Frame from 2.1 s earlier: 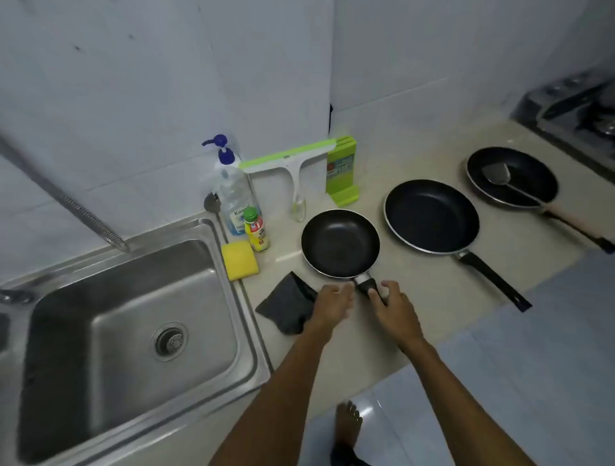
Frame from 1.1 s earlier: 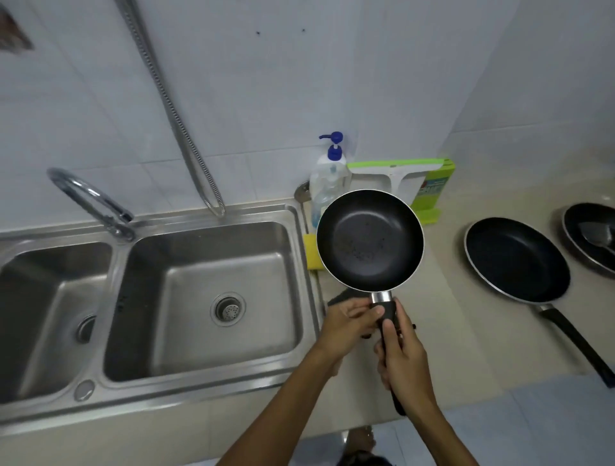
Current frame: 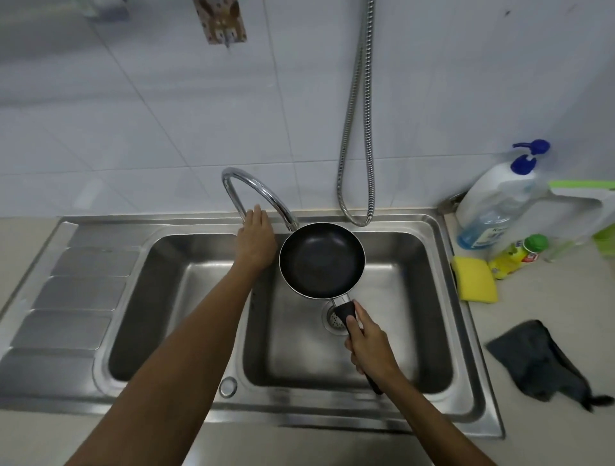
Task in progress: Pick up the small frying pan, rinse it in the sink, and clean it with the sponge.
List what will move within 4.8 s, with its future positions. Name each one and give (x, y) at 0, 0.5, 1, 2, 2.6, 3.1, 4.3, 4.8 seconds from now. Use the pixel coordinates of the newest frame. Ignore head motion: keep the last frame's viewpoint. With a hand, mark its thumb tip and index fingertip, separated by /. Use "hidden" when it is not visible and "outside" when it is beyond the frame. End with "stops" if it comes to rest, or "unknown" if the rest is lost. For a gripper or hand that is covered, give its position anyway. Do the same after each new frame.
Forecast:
yellow sponge: (475, 279) (475, 279) (475, 279) (475, 279) (475, 279) (475, 279) (343, 263) (318, 260)
chrome faucet lever: (257, 211) (260, 241) (259, 241) (256, 238) (255, 223) stops
left hand: (264, 237)/(260, 212) (268, 278)/(259, 255) (272, 280)/(260, 253) (252, 261)/(249, 252) (275, 255)/(260, 240) (356, 297)/(361, 322) (346, 317)/(336, 334) (336, 323)/(326, 335)
right hand: (351, 316)/(346, 299) (343, 321)/(342, 299) (342, 321)/(340, 300) (345, 322)/(342, 300) (351, 321)/(348, 302) (359, 321)/(353, 317) (348, 281)/(346, 265) (321, 277)/(315, 260)

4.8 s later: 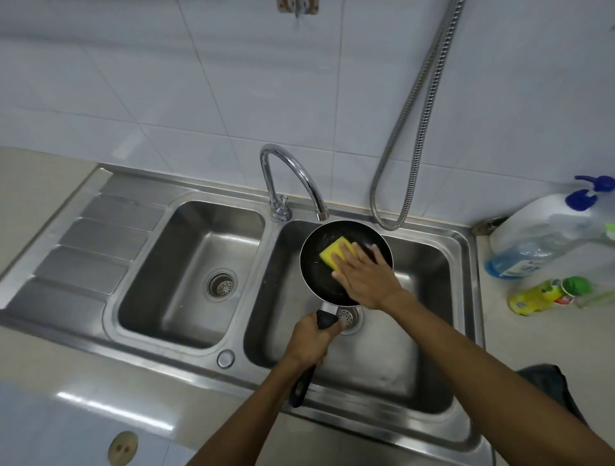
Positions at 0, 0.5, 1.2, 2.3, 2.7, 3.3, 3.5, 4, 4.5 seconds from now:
small black frying pan: (346, 262) (351, 265) (353, 265) (371, 272) (362, 268) (363, 277) (366, 278) (363, 284) (335, 272)
yellow sponge: (338, 255) (346, 252) (360, 269) (356, 284) (375, 275) (357, 291) (342, 270) (330, 287) (397, 301)
left hand: (345, 321)/(332, 331) (347, 324)/(336, 334) (342, 322)/(332, 327) (358, 327)/(345, 335) (351, 321)/(338, 328) (354, 334)/(339, 341) (353, 337)/(341, 345) (353, 337)/(345, 344) (319, 322)/(311, 320)
right hand: (339, 273)/(335, 254) (339, 267)/(342, 250) (352, 287)/(358, 269) (342, 298)/(352, 286) (355, 285)/(370, 274) (345, 302)/(351, 298) (329, 279)/(336, 276) (320, 286)/(336, 303) (389, 275)/(386, 282)

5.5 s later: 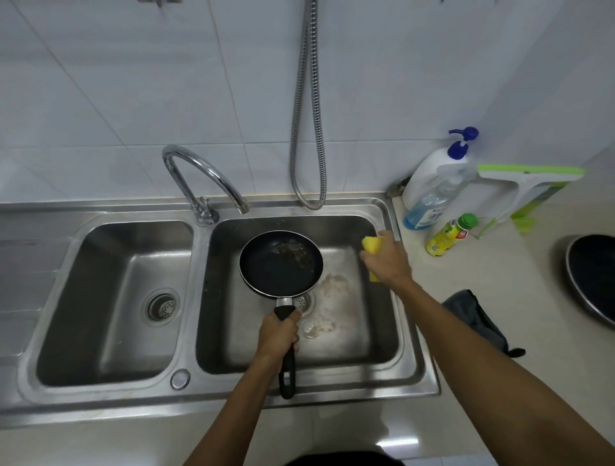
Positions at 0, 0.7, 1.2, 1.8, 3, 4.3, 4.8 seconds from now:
small black frying pan: (281, 264) (306, 256) (307, 252) (290, 248) (265, 242) (264, 250) (286, 246)
yellow sponge: (373, 257) (410, 251) (416, 244) (418, 249) stops
chrome faucet lever: (205, 208) (205, 208) (205, 208) (205, 208) (207, 217) (207, 227) (207, 227)
left hand: (299, 313)/(296, 322) (326, 301)/(322, 314) (328, 296)/(325, 310) (308, 283)/(325, 300) (207, 253)/(207, 225) (283, 306)/(283, 306) (302, 304)/(303, 303)
right hand: (360, 253)/(379, 236) (395, 258)/(410, 241) (392, 248)/(417, 231) (307, 286)/(307, 302) (279, 303)/(288, 288) (282, 313)/(286, 297) (299, 310)/(304, 295)

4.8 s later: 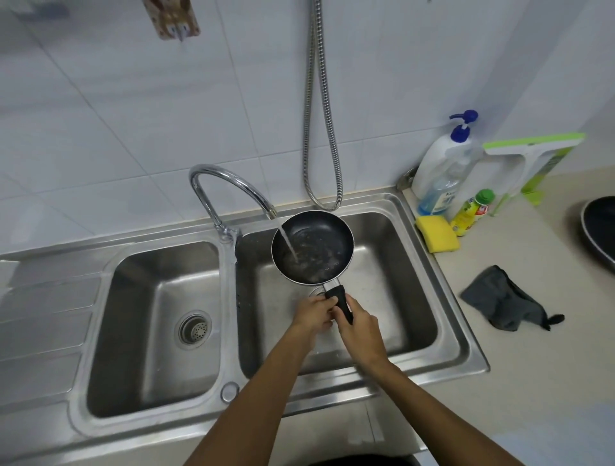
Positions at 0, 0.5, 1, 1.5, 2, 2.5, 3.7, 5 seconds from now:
small black frying pan: (312, 247) (293, 258) (301, 254) (320, 254) (314, 257) (315, 252) (290, 256) (296, 260)
left hand: (336, 301)/(336, 301) (322, 308)/(318, 308) (329, 304)/(326, 304) (348, 306)/(346, 306) (348, 303)/(354, 302) (350, 289)/(362, 295) (319, 310)/(314, 307) (321, 319)/(319, 317)
right hand: (335, 307)/(336, 292) (320, 315)/(320, 300) (329, 311)/(329, 295) (347, 313)/(347, 297) (349, 315)/(354, 286) (359, 321)/(356, 280) (319, 317)/(325, 293) (322, 325)/(327, 301)

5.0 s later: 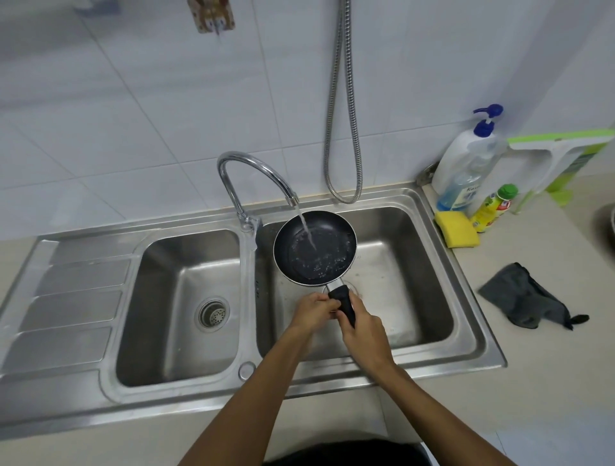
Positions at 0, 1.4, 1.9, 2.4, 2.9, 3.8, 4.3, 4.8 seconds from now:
small black frying pan: (315, 248) (346, 229) (342, 228) (342, 236) (318, 254) (359, 250) (362, 232) (370, 232)
dark grey cloth: (525, 297) (525, 297) (525, 297) (525, 297) (525, 297) (467, 270) (343, 222) (336, 228)
chrome faucet lever: (255, 231) (253, 231) (251, 209) stops
left hand: (337, 305)/(335, 303) (268, 251)/(265, 246) (266, 217)/(263, 208) (342, 288)/(349, 300) (378, 294)/(372, 307) (375, 290)/(366, 312) (363, 297)/(351, 312) (368, 295)/(358, 311)
right hand: (338, 311)/(343, 289) (388, 312)/(383, 264) (385, 309)/(380, 261) (367, 304)/(373, 278) (375, 298)/(369, 295) (476, 284)/(469, 265) (329, 237)/(327, 218) (332, 241)/(327, 220)

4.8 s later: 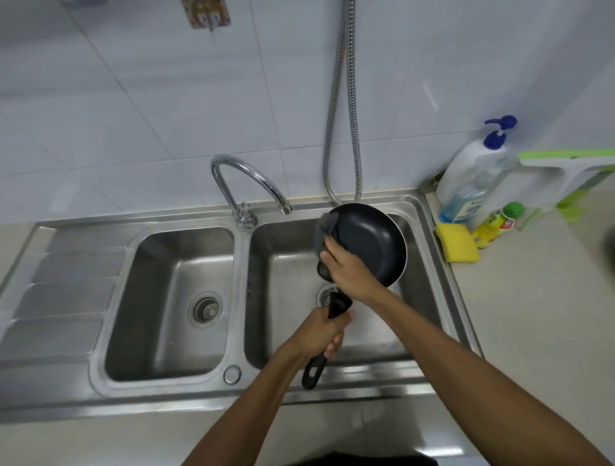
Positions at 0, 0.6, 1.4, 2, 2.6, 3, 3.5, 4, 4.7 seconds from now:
small black frying pan: (363, 246) (342, 250) (362, 257) (349, 244) (335, 247) (347, 237) (368, 246) (374, 247) (376, 245)
dark grey cloth: (329, 240) (360, 246) (335, 252) (360, 247) (356, 253) (364, 230) (360, 223) (350, 261) (364, 278)
left hand: (356, 312)/(345, 327) (324, 303)/(314, 306) (317, 305)/(314, 295) (326, 299)/(318, 300) (351, 307)/(341, 317) (344, 305)/(332, 317) (358, 319)/(350, 327) (365, 320)/(355, 335) (368, 316)/(362, 325)
right hand: (324, 253)/(320, 230) (366, 270)/(363, 244) (329, 248)/(326, 238) (357, 256)/(353, 238) (357, 249)/(353, 242) (359, 245)/(364, 236) (350, 240)/(350, 224) (343, 264)/(337, 258) (373, 273)/(352, 270)

